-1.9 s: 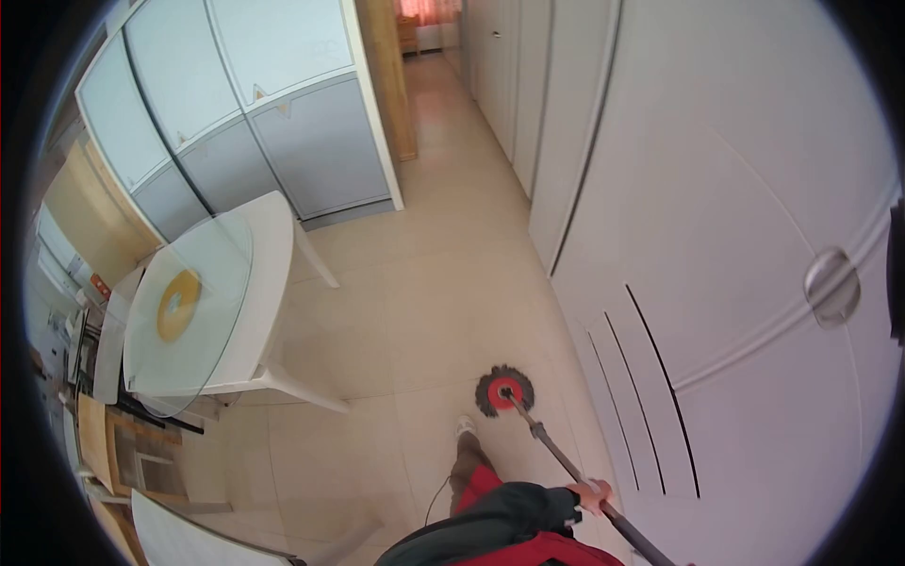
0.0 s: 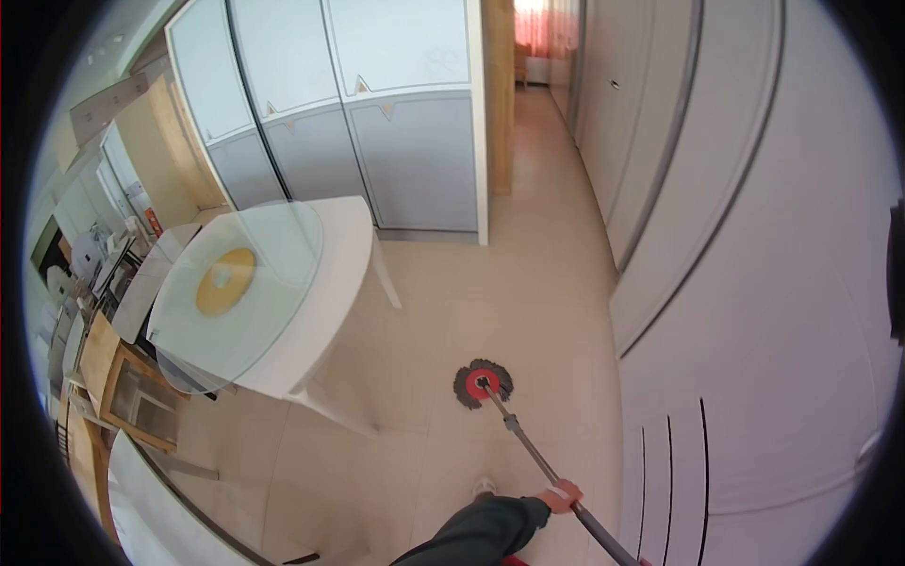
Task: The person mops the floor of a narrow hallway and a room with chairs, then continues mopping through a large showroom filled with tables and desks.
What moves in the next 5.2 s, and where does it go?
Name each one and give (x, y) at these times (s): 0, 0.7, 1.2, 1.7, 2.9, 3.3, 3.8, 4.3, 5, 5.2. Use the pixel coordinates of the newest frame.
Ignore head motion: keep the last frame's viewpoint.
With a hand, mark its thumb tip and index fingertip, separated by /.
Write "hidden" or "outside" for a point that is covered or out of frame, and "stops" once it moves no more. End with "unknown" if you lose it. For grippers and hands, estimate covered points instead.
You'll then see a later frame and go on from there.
spin mop with red head and gray handle: hidden (465, 386) (481, 436) (497, 481) (370, 452) (282, 464) (479, 513) (651, 559) outside outside

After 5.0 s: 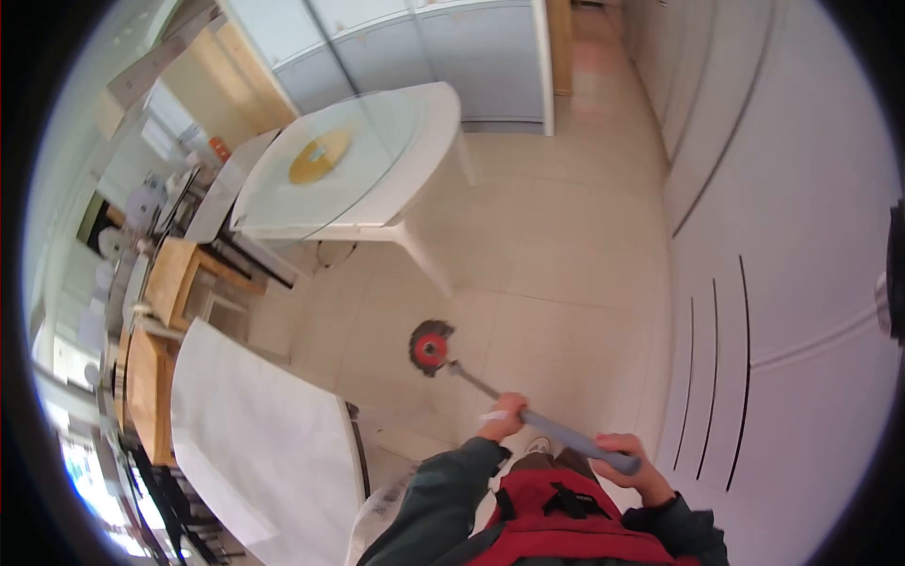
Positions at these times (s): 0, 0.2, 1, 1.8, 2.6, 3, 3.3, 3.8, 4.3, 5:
spin mop with red head and gray handle: (478, 383) (495, 410) (701, 456) (658, 565) outside (653, 520) (652, 452) outside outside outside
left hand: (521, 415)/(523, 410) (538, 432)/(527, 431) (680, 501)/(690, 491) outside outside (635, 544)/(645, 538) (627, 502)/(646, 487) outside unknown
right hand: (595, 466)/(603, 445) (601, 495)/(604, 479) outside outside unknown

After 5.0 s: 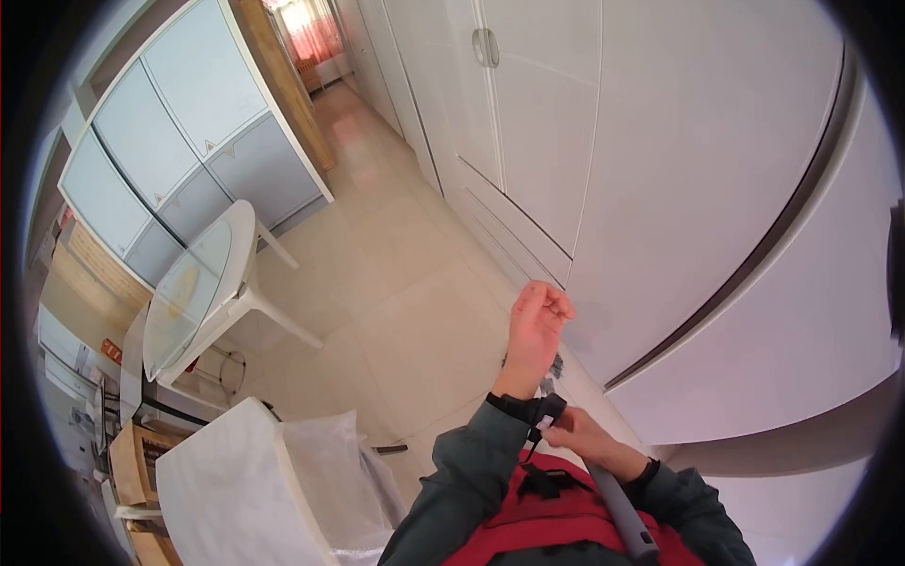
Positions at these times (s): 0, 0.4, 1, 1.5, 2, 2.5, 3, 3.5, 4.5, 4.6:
spin mop with red head and gray handle: (549, 388) (557, 411) (593, 409) (638, 373) (609, 395) (493, 339) (360, 346) (458, 447) (544, 516) (573, 507)
left hand: (541, 289)/(553, 296) (581, 337)/(576, 337) (630, 432)/(623, 436) (658, 379)/(654, 379) (650, 439)/(645, 431) (548, 376)/(547, 370) (413, 368)/(411, 359) (530, 447)/(524, 440) (600, 498)/(599, 494) (626, 499)/(625, 495)
right hand: (546, 424)/(538, 424) (567, 427)/(561, 433) (694, 522)/(678, 496) (721, 384)/(724, 365) (751, 480)/(761, 466) (642, 420)/(641, 411) (467, 368)/(469, 356) (640, 461)/(638, 438) (714, 536)/(723, 513) (730, 553)/(742, 532)

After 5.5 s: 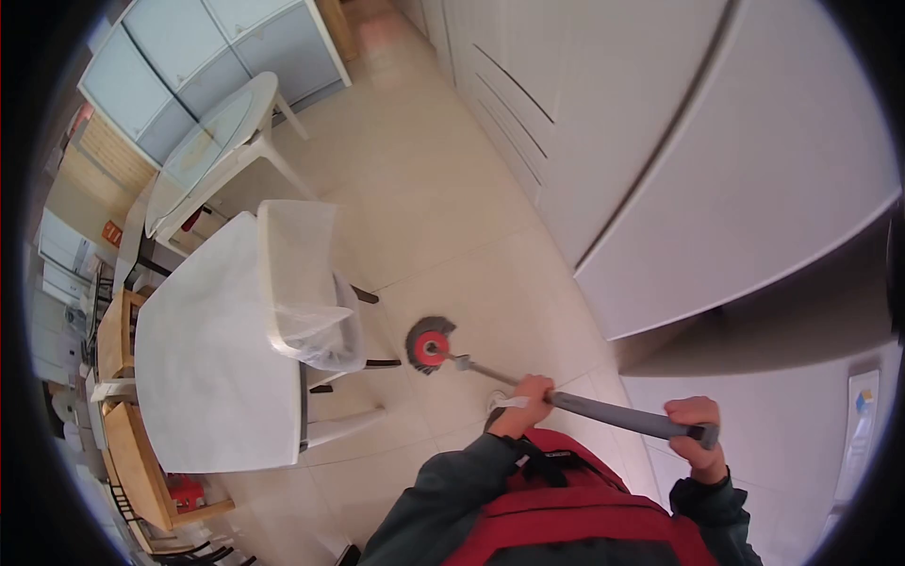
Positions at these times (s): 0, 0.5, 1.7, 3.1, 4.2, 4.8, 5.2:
spin mop with red head and gray handle: (498, 376) (659, 444) outside outside outside outside outside
left hand: (549, 398)/(549, 395) (676, 463)/(678, 460) (439, 556)/(428, 553) outside outside unknown
right hand: (673, 445)/(680, 420) (769, 524)/(780, 509) outside unknown

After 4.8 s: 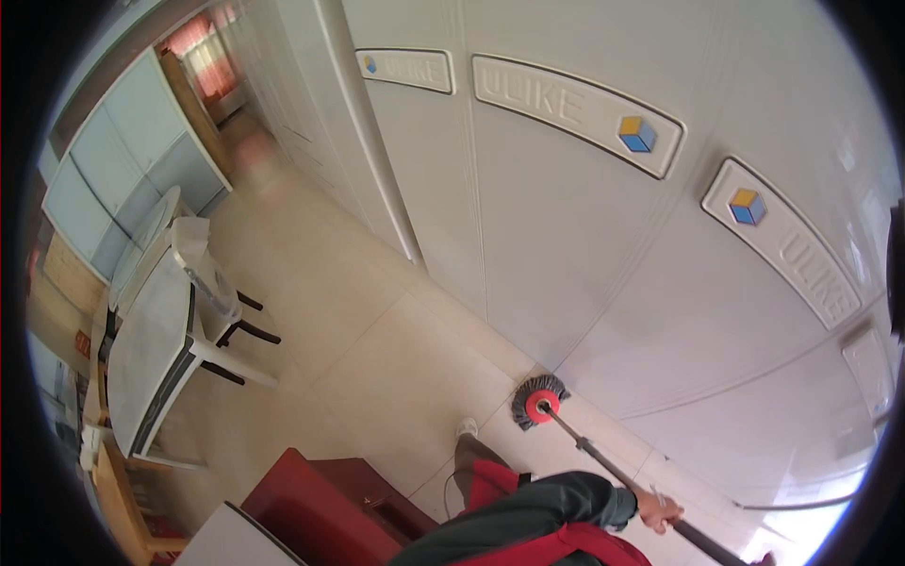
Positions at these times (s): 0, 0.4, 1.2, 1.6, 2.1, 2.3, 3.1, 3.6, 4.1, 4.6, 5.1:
spin mop with red head and gray handle: (597, 457) (541, 411) (436, 315) (624, 443) (705, 520) (654, 496) (463, 529) outside outside hidden hidden

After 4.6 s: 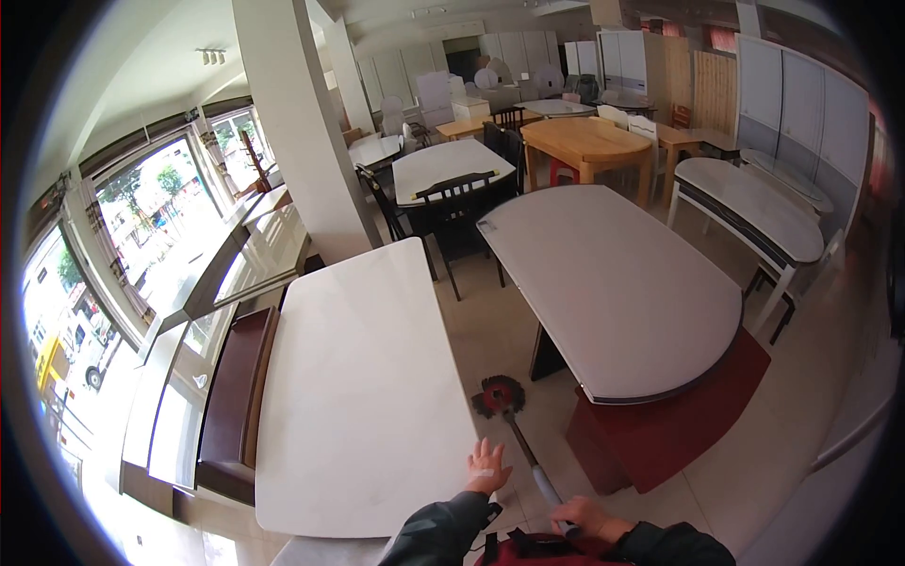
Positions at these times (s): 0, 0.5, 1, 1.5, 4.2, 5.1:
spin mop with red head and gray handle: (525, 446) (485, 339) (472, 293) (492, 352) (598, 534) outside
left hand: (513, 469)/(505, 444) (485, 418)/(474, 403) (473, 416)/(473, 402) (478, 422)/(473, 410) (593, 513)/(600, 499) outside
right hand: (560, 526)/(557, 520) (499, 390)/(497, 387) (480, 323)/(477, 323) (523, 427)/(518, 426) outside unknown

